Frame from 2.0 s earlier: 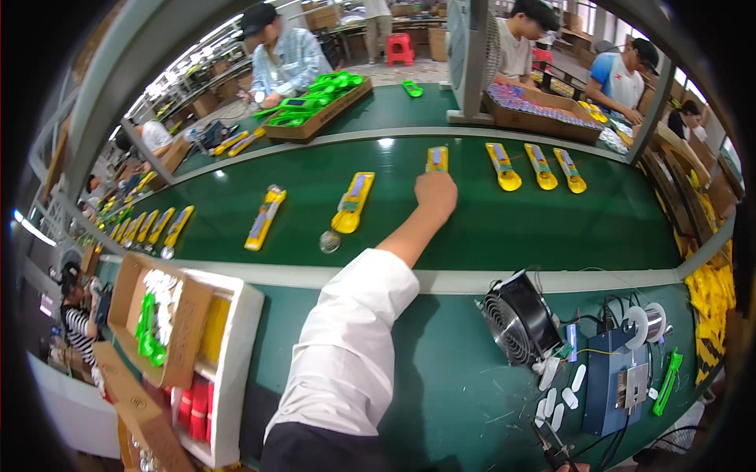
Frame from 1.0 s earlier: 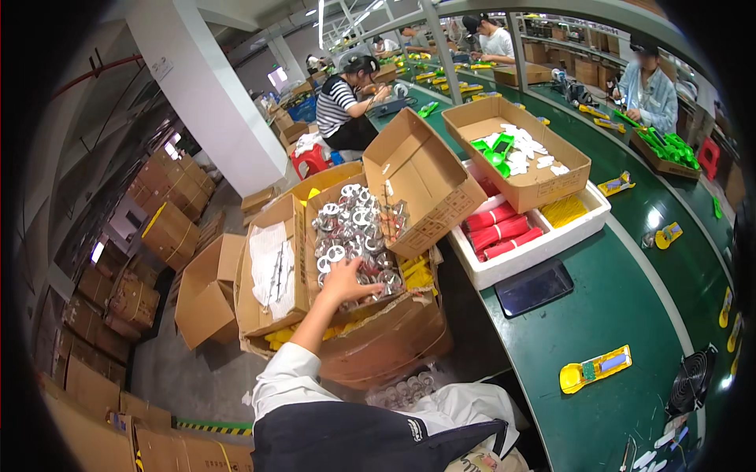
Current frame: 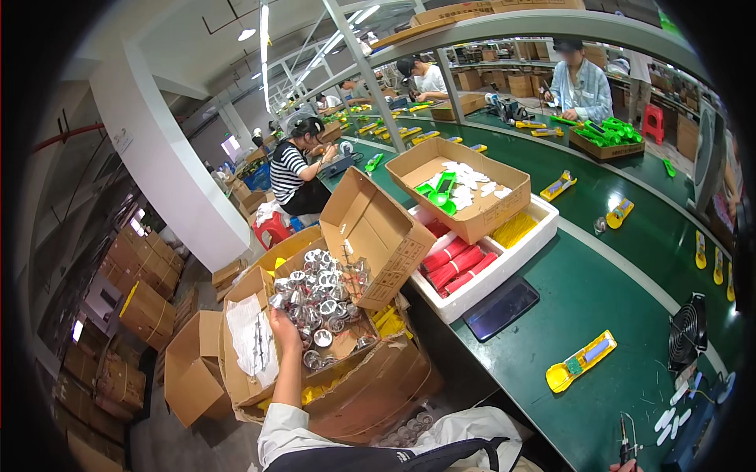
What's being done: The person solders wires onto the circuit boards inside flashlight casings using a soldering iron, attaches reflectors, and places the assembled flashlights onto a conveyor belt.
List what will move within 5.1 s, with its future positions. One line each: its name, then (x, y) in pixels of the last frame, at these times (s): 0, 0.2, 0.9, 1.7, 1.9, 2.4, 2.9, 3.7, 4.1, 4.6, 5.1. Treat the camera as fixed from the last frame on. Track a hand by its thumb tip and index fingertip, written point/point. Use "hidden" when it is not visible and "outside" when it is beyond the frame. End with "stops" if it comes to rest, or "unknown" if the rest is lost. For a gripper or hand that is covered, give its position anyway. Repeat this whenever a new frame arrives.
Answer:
soldering iron: (625, 448) (625, 450) (623, 464) outside outside outside (608, 471) (608, 441) (599, 418) stops
bunch of silver reflectors: (298, 297) (292, 295) (380, 240) (557, 274) stops
silver reflector with wires: hidden hidden hidden hidden hidden (523, 305) (509, 344) hidden hidden hidden hidden
left hand: (278, 307)/(284, 300) (269, 299)/(275, 291) (360, 234)/(367, 220) (552, 278)/(563, 270) (537, 281)/(559, 261) (529, 310)/(527, 303) (518, 326)/(519, 325) (549, 378)/(548, 375) stops
right hand: (632, 457)/(627, 467) (631, 458)/(627, 467) (628, 465)/outside outside outside outside outside (618, 440)/(619, 454) (607, 415)/(614, 430) (611, 407)/(614, 425) (609, 407)/(612, 425)

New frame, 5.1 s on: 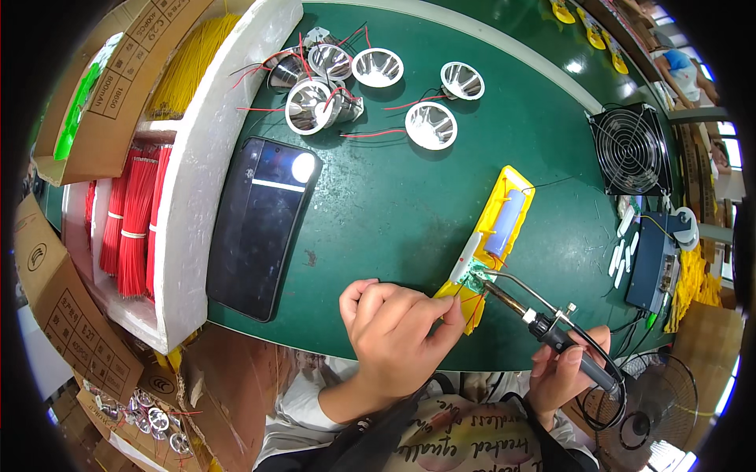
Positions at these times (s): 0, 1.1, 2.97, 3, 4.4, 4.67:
soldering iron: (555, 335) (581, 347) (543, 360) (543, 359) (539, 362) (539, 365)
left hand: (441, 302)/(444, 306) (429, 306)/(429, 304) (432, 323)/(431, 321) stops
right hand: (578, 348)/(574, 334) (589, 351)/(595, 355) (556, 368)/(571, 357) (555, 366)/(570, 356) (548, 377)/(567, 360) (549, 382)/(569, 364)

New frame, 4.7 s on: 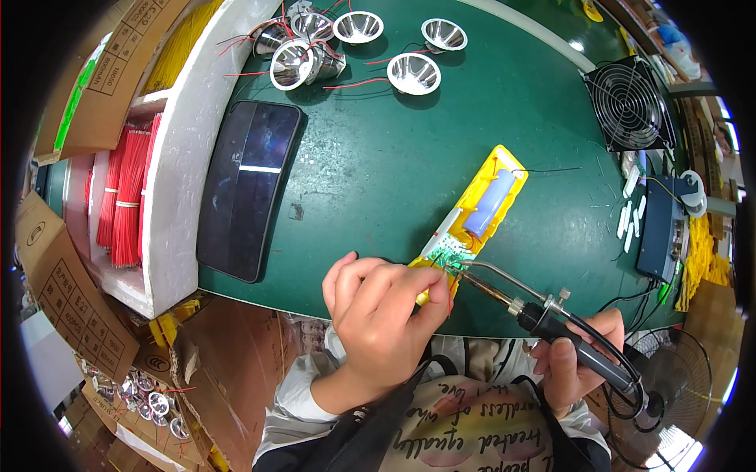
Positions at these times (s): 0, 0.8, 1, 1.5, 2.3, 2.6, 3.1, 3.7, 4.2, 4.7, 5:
soldering iron: (548, 326) (576, 338) (582, 333) (606, 290) (622, 278) (631, 293) (621, 300) (615, 315) (611, 323) (602, 328) (606, 331)
yellow flashlight casing with circuit board: (471, 223) (471, 223) (469, 232) outside outside stops
yellow flashlight casing with circuit board: hidden hidden hidden hidden outside outside (560, 236) (546, 237) stops
silver reflector with wires: (443, 35) (443, 35) (443, 35) (443, 35) (443, 35) (443, 35) (443, 35) (443, 35) (418, 50) (455, 264) (469, 277)
left hand: (427, 278)/(428, 278) (424, 277)/(422, 276) (416, 278)/(407, 264) (436, 31)/outside outside outside (498, 284)/(488, 262) (387, 44)/(378, 39) (359, 59)/(349, 55) (431, 247)/(425, 247) (457, 253)/(460, 244)
right hand: (560, 344)/(581, 326) (590, 349)/(598, 340) (595, 342)/(599, 338) (612, 294)/(615, 298) (626, 286)/(623, 293) (636, 296)/(632, 303) (628, 310)/(622, 311) (622, 322)/(616, 324) (617, 329)/(614, 332) (605, 330)/(608, 335) (613, 338)/(615, 343)

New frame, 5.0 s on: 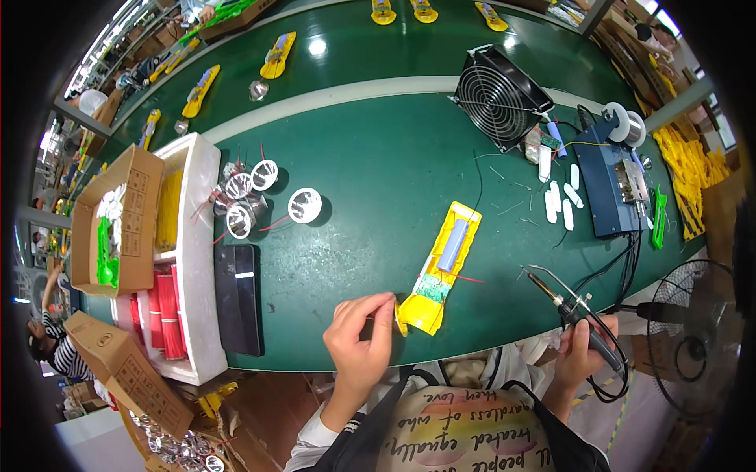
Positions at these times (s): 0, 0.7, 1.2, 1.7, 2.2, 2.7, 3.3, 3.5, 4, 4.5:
soldering iron: (574, 315) (528, 327) (519, 320) (517, 319) (516, 324) (518, 328) (578, 315) (574, 315) (574, 317) (548, 325)
silver reflector with wires: (398, 319) (414, 332) (415, 329) (417, 326) (416, 327) (415, 327) (401, 338) (400, 334) (407, 341) hidden
left hand: (384, 304)/(382, 297) (421, 312)/(419, 312) (423, 305)/(421, 309) (426, 305)/(420, 312) (426, 308)/(421, 313) (424, 303)/(419, 310) (409, 321)/(408, 319) (398, 328)/(394, 318) (404, 348)/(391, 338) (412, 325)/(411, 320)
right hand: (584, 319)/(590, 321) (538, 334)/(554, 328) (528, 322)/(543, 319) (531, 320)/(543, 316) (526, 329)/(542, 321) (527, 338)/(544, 327) (588, 314)/(593, 319) (583, 315)/(588, 321) (586, 319)/(589, 324) (566, 334)/(574, 328)

